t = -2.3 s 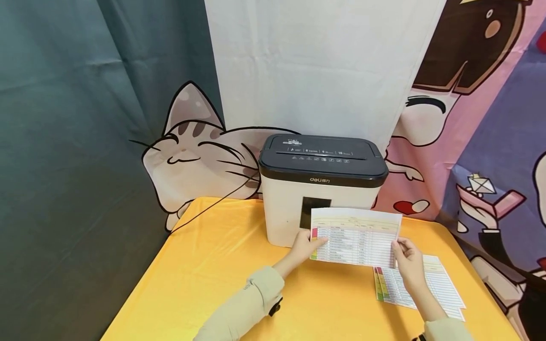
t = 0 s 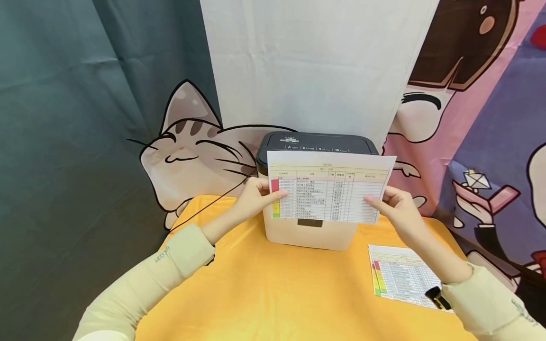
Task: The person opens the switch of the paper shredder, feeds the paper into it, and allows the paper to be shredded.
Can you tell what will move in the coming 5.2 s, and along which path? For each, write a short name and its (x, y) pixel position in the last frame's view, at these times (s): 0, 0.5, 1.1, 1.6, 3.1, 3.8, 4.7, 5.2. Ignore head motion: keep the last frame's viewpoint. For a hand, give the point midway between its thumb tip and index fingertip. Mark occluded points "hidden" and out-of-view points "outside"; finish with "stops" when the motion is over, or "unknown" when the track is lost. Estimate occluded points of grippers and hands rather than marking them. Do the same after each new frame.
printed paper sheet: (328, 187) (323, 169) (329, 148) (327, 134) (327, 127) (325, 130) (321, 137) (321, 140)
left hand: (287, 193) (280, 175) (286, 153) (286, 138) (285, 130) (282, 135) stops
right hand: (364, 194) (358, 176) (364, 155) (362, 143) (367, 135) (364, 138) (363, 135) (363, 142)

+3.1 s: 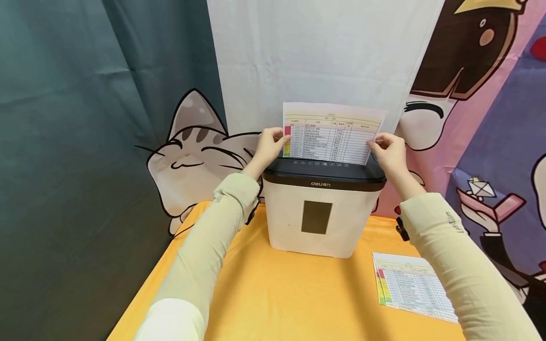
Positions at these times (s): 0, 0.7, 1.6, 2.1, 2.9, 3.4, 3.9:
printed paper sheet: (331, 134) (329, 137) (325, 143) (325, 146) (323, 155) (324, 160) hidden
left hand: (290, 136) (287, 142) (287, 140) (287, 140) (289, 143) (290, 145) (294, 148)
right hand: (370, 142) (367, 144) (367, 142) (366, 149) (362, 155) (361, 154) (359, 157)

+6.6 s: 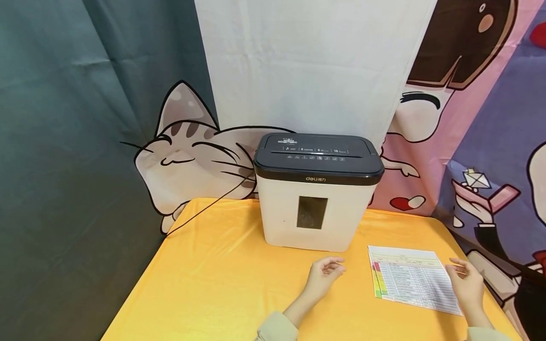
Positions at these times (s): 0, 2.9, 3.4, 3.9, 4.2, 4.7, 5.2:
printed paper sheet: (412, 278) (409, 265) (391, 261) (375, 257) (362, 255) (344, 248) (332, 244)
left hand: (345, 267) (370, 274) (365, 275) (349, 272) (337, 269) (319, 259) (306, 253)

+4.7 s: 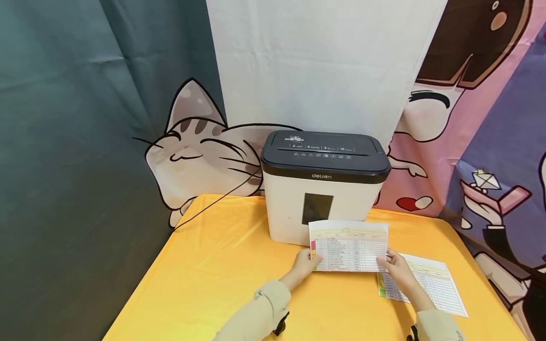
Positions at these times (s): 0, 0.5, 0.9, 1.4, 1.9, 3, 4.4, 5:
printed paper sheet: (349, 246) (337, 241) (331, 239) (328, 235) (327, 221) (332, 182) (328, 126) (329, 129)
left hand: (323, 257) (310, 250) (303, 248) (299, 244) (294, 233) (292, 192) (289, 122) (291, 131)
right hand: (380, 254) (371, 250) (359, 247) (361, 241) (360, 226) (370, 185) (371, 134) (369, 138)

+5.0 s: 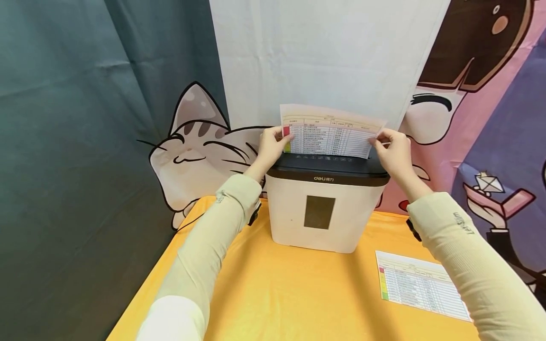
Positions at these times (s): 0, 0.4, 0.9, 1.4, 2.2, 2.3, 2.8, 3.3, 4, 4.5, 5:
printed paper sheet: (331, 132) (326, 134) (331, 137) (329, 141) (328, 144) (328, 144) (325, 151) hidden hidden hidden hidden
left hand: (293, 133) (287, 134) (287, 133) (286, 140) (288, 138) (289, 139) (292, 143) (293, 147) (297, 156) (311, 169) (329, 199)
right hand: (371, 140) (368, 143) (372, 141) (371, 146) (368, 151) (367, 150) (362, 150) (361, 155) (382, 155) (413, 164) (434, 188)

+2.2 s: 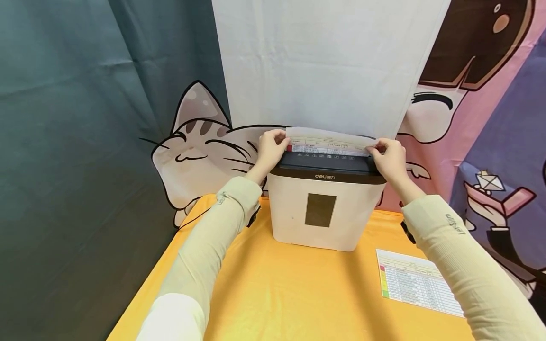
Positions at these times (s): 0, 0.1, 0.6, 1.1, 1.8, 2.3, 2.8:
left hand: (289, 137) (290, 137) (293, 141) (294, 146) (298, 154) (313, 167) (331, 197)
right hand: (369, 149) (368, 148) (363, 149) (362, 153) (383, 153) (413, 162) (434, 186)

